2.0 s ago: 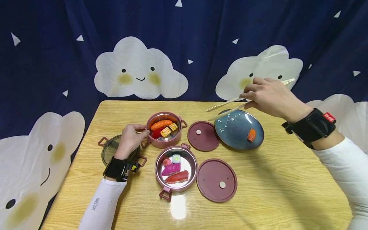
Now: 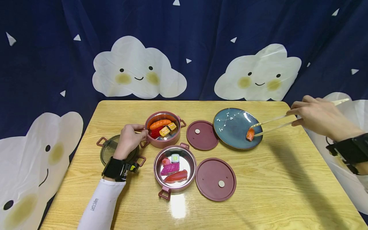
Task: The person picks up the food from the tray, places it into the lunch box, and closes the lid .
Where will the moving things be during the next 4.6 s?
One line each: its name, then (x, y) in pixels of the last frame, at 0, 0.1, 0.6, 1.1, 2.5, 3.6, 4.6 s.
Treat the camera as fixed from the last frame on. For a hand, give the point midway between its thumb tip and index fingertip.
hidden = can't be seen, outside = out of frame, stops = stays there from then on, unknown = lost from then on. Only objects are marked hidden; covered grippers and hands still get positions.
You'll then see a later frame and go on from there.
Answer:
cream-colored food tongs: (298, 116) (297, 116) (290, 117) (283, 115) (280, 119) (260, 107) (216, 102)
orange salmon sushi piece: (250, 134) (250, 134) (245, 133) (243, 132) (241, 129) (221, 118) (182, 117)
right hand: (291, 121) (290, 122) (284, 122) (277, 120) (275, 122) (255, 110) (214, 105)

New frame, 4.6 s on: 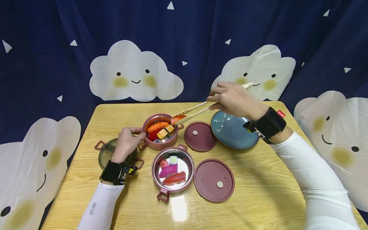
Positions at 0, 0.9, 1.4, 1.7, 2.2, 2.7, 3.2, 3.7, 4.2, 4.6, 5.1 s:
cream-colored food tongs: (212, 103) (186, 112) (183, 115) (182, 117) (182, 116) (194, 109) (226, 106) (246, 117) (254, 124) (253, 127) (252, 130)
orange salmon sushi piece: (178, 119) (162, 134) (161, 137) (160, 138) stops
right hand: (210, 106) (188, 117) (185, 121) (184, 124) (186, 122) (198, 113) (226, 110) (247, 117) (254, 124) (255, 127) (254, 130)

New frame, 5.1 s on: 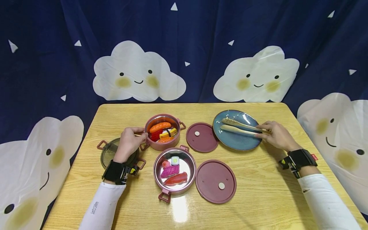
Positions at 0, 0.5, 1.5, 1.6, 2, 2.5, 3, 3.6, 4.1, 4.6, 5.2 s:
round maroon lid with white valve: (202, 137) (202, 137) (202, 137) (202, 137) (202, 137) (202, 137) (202, 137) (201, 137) (199, 135) (197, 133) (197, 130)
right hand: (256, 132) (258, 130) (227, 125) (223, 124) (209, 120) (197, 122) (194, 126) (196, 126) (194, 121) (194, 117) (200, 116)

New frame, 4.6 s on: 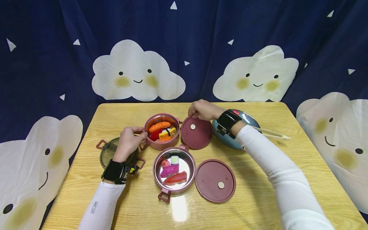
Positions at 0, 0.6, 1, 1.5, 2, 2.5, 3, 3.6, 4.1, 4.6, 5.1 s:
round maroon lid with white valve: (197, 132) (197, 130) (200, 129) (194, 125) (179, 125) (169, 125) (163, 127) stops
right hand: (194, 116) (199, 116) (206, 114) (205, 113) (192, 115) (182, 117) (177, 118) (176, 117) stops

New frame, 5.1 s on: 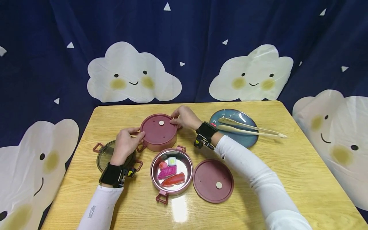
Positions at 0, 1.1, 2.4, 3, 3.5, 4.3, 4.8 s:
left hand: (143, 130) (156, 135) (155, 136) (152, 138) (153, 156) (156, 163) (156, 163)
right hand: (171, 121) (163, 132) (163, 132) (176, 126) (199, 141) (214, 162) (216, 162)

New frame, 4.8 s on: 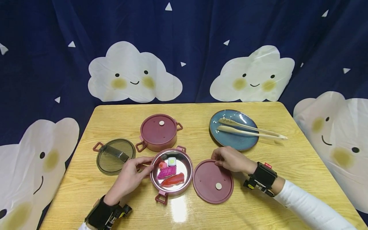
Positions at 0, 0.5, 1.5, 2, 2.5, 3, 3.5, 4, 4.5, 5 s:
round maroon lid with white valve: (213, 181) (216, 178) (211, 166) (202, 164) (195, 162) stops
maroon steel-lined lunch box with pink food: (171, 172) (172, 172) (184, 168) (190, 168) stops
left hand: (156, 163) (156, 163) (170, 156) (177, 154) (177, 151) (178, 155) (178, 154) (178, 154) (180, 161) (185, 164)
right hand: (216, 162) (223, 160) (220, 150) (214, 149) (207, 149) (205, 148) (205, 148) (204, 147) (198, 161) (197, 164)

